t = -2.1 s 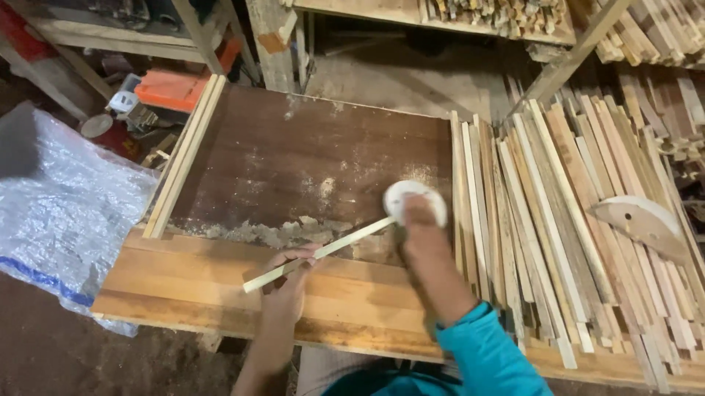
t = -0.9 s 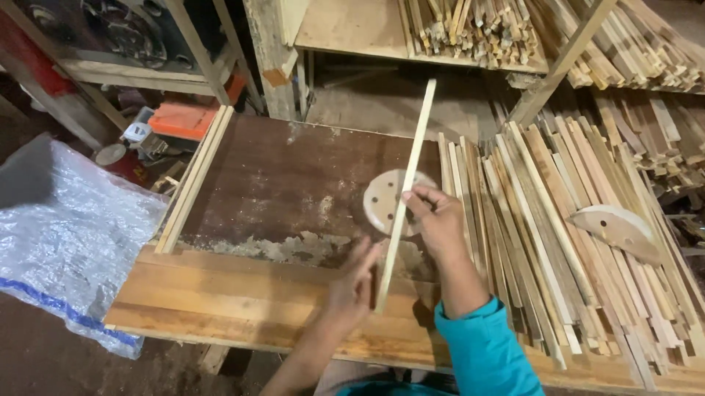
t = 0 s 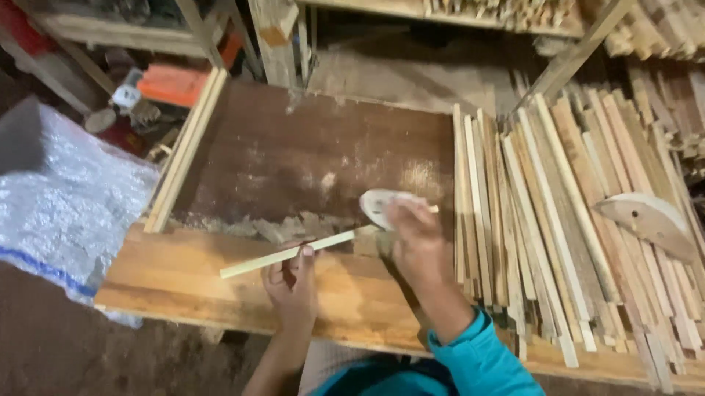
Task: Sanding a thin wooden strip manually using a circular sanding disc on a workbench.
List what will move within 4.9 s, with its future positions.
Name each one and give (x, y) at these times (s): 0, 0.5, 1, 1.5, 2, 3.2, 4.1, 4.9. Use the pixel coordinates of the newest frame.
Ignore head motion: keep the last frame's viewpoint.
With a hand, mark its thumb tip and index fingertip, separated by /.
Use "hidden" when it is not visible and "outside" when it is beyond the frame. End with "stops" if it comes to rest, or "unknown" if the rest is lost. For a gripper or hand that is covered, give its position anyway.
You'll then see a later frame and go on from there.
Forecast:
round white sanding disc with holes: (394, 210) (373, 220) (358, 219) (411, 195) (414, 196) (419, 194) (354, 229) (411, 211)
right hand: (403, 225)/(387, 207) (389, 252)/(369, 222) (367, 240)/(353, 220) (397, 200)/(398, 195) (411, 217)/(390, 198) (410, 214)/(402, 194) (357, 242)/(344, 232) (403, 235)/(391, 195)

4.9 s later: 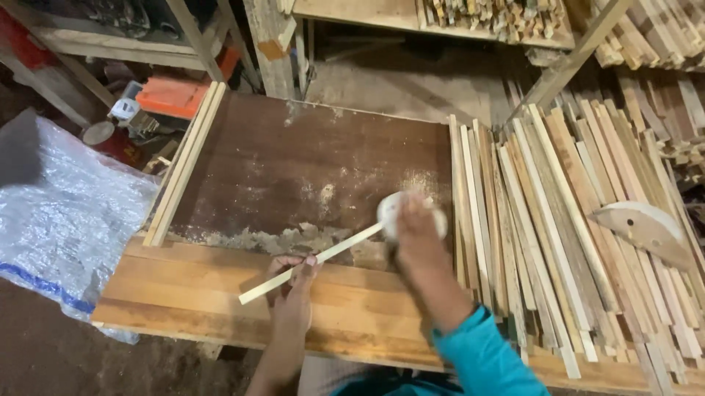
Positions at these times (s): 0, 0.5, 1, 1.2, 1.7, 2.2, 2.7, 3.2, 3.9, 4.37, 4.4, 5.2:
round white sanding disc with holes: (411, 219) (357, 251) (388, 216) (401, 212) (360, 242) (374, 222) (412, 202) (421, 196) (402, 202) (406, 199) (412, 196) (249, 159)
thin pale yellowish wooden strip: (336, 249) (338, 251) (338, 243) (340, 244) (338, 250) (344, 244) (344, 245) (351, 238) (351, 237) (358, 237) (358, 238) (239, 172)
left hand: (313, 258)/(305, 264) (318, 256)/(308, 267) (315, 257)/(306, 258) (319, 262)/(309, 260) (314, 268)/(305, 263) (322, 266)/(312, 262) (322, 258)/(309, 261) (319, 258)/(316, 257) (317, 262)/(314, 258) (331, 264)/(330, 260) (330, 263)/(329, 258) (215, 256)/(211, 243)
right hand: (404, 243)/(391, 204) (365, 221)/(352, 255) (388, 211)/(383, 205) (396, 215)/(394, 200) (370, 248)/(355, 218) (376, 222)/(377, 214) (411, 249)/(400, 213) (413, 210)/(403, 189) (401, 204)/(387, 194) (411, 216)/(400, 186) (415, 213)/(406, 181) (239, 160)/(243, 174)

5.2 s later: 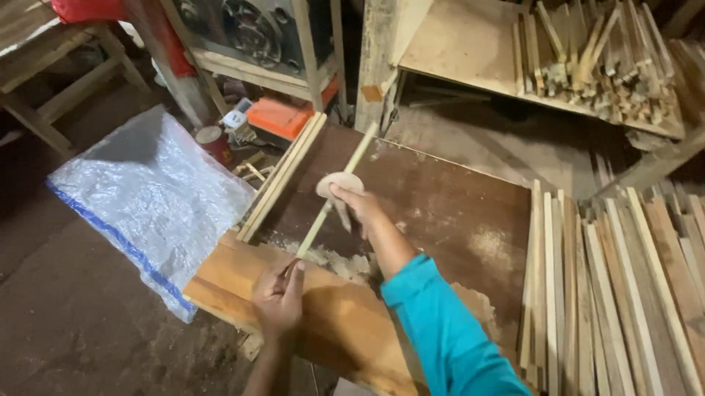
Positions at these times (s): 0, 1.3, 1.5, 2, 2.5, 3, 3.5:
round white sanding disc with holes: (340, 188) (395, 221) (492, 263) (633, 384) (657, 395) (636, 378) (471, 284)
thin pale yellowish wooden strip: (334, 198) (297, 183) stops
thin whitish wooden strip: (550, 280) (550, 280) (550, 280) (547, 282) (542, 287) (516, 297) (399, 308)
left hand: (301, 267)/(299, 255) (331, 253)/(323, 257) (429, 304)/(422, 310) (549, 351)/(546, 342) (567, 344)/(549, 315) (524, 335)/(518, 302) (362, 321)/(381, 313)
right hand: (333, 187)/(331, 200) (397, 211)/(407, 212) (497, 267)/(500, 254) (633, 389)/outside outside (635, 391)/(641, 379) (477, 308)/(459, 274)

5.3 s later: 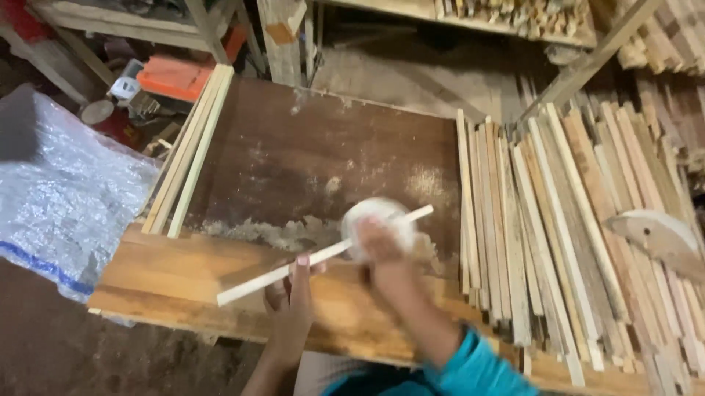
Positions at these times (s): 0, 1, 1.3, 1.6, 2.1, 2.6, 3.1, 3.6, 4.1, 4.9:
round white sanding disc with holes: (378, 229) (423, 202) (422, 200) (370, 213) (420, 197) (429, 192) (430, 195) (400, 208) (420, 204) (422, 195)
left hand: (295, 260)/(314, 263) (321, 257)/(326, 256) (318, 254)/(315, 255) (306, 258)/(301, 262) (308, 262)/(308, 266) (301, 259)/(301, 261) (294, 258)/(293, 264) (297, 258)/(294, 259) (311, 256)/(309, 261) (317, 249)/(313, 256)
right hand: (369, 258)/(365, 225) (407, 226)/(403, 195) (403, 231)/(392, 201) (364, 239)/(355, 221) (406, 201)/(393, 191) (403, 225)/(406, 187) (434, 210)/(422, 197) (400, 224)/(392, 192) (403, 207)/(400, 194) (409, 218)/(400, 188)

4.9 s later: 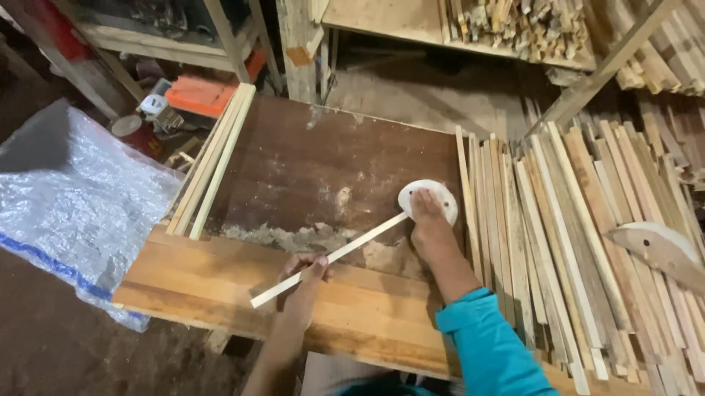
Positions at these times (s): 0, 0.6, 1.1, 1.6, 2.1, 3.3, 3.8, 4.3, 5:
round white sanding disc with holes: (427, 204) (366, 243) (402, 203) (428, 211) (399, 218) (380, 225) (419, 220) (444, 231) (402, 212)
thin whitish wooden strip: (347, 249) (338, 254) (340, 241) (341, 248) (341, 244) (346, 245) (318, 231) (358, 219) (337, 238)
left hand: (328, 251)/(324, 258) (323, 260)/(315, 261) (322, 258)/(313, 262) (321, 254)/(316, 254) (316, 257)/(313, 251) (318, 269)/(322, 265) (308, 237)/(299, 229) (360, 259)/(362, 250) (311, 249)/(326, 250)
right hand: (415, 225)/(407, 197) (360, 232)/(364, 226) (395, 209)/(383, 221) (415, 218)/(402, 205) (400, 217)/(382, 213) (383, 243)/(372, 219) (399, 228)/(394, 217) (447, 233)/(439, 224) (410, 240)/(381, 204)

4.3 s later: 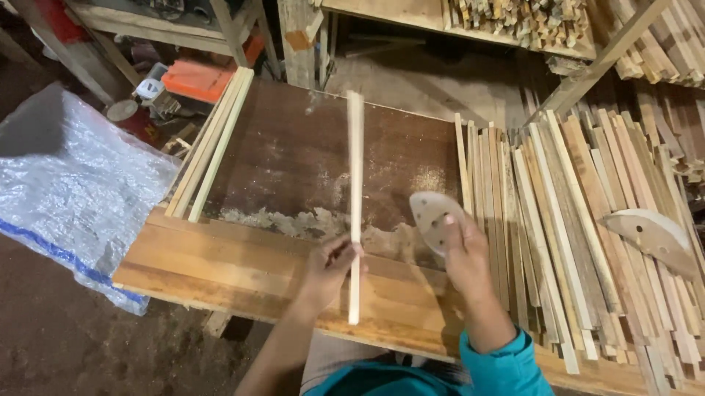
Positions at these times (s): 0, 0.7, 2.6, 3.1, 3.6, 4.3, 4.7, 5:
round white sanding disc with holes: (441, 223) (399, 203) (408, 201) (431, 217) (385, 217) (427, 192) (427, 199) (414, 198)
thin whitish wooden strip: (356, 209) (334, 228) (336, 236) (332, 245) (334, 237) (343, 232) (339, 238) (337, 233)
left hand: (357, 249)/(359, 240) (308, 238)/(323, 240) (311, 248)/(317, 248) (312, 252)/(311, 255) (313, 247)/(312, 246) (314, 248)/(315, 249) (317, 244)/(316, 247) (314, 243)/(306, 249)
right hand: (443, 224)/(435, 216) (406, 231)/(379, 196) (399, 205)/(385, 201) (388, 233)/(400, 203) (382, 244)/(370, 214) (419, 206)/(407, 186) (411, 210)/(407, 194) (410, 213)/(406, 194)

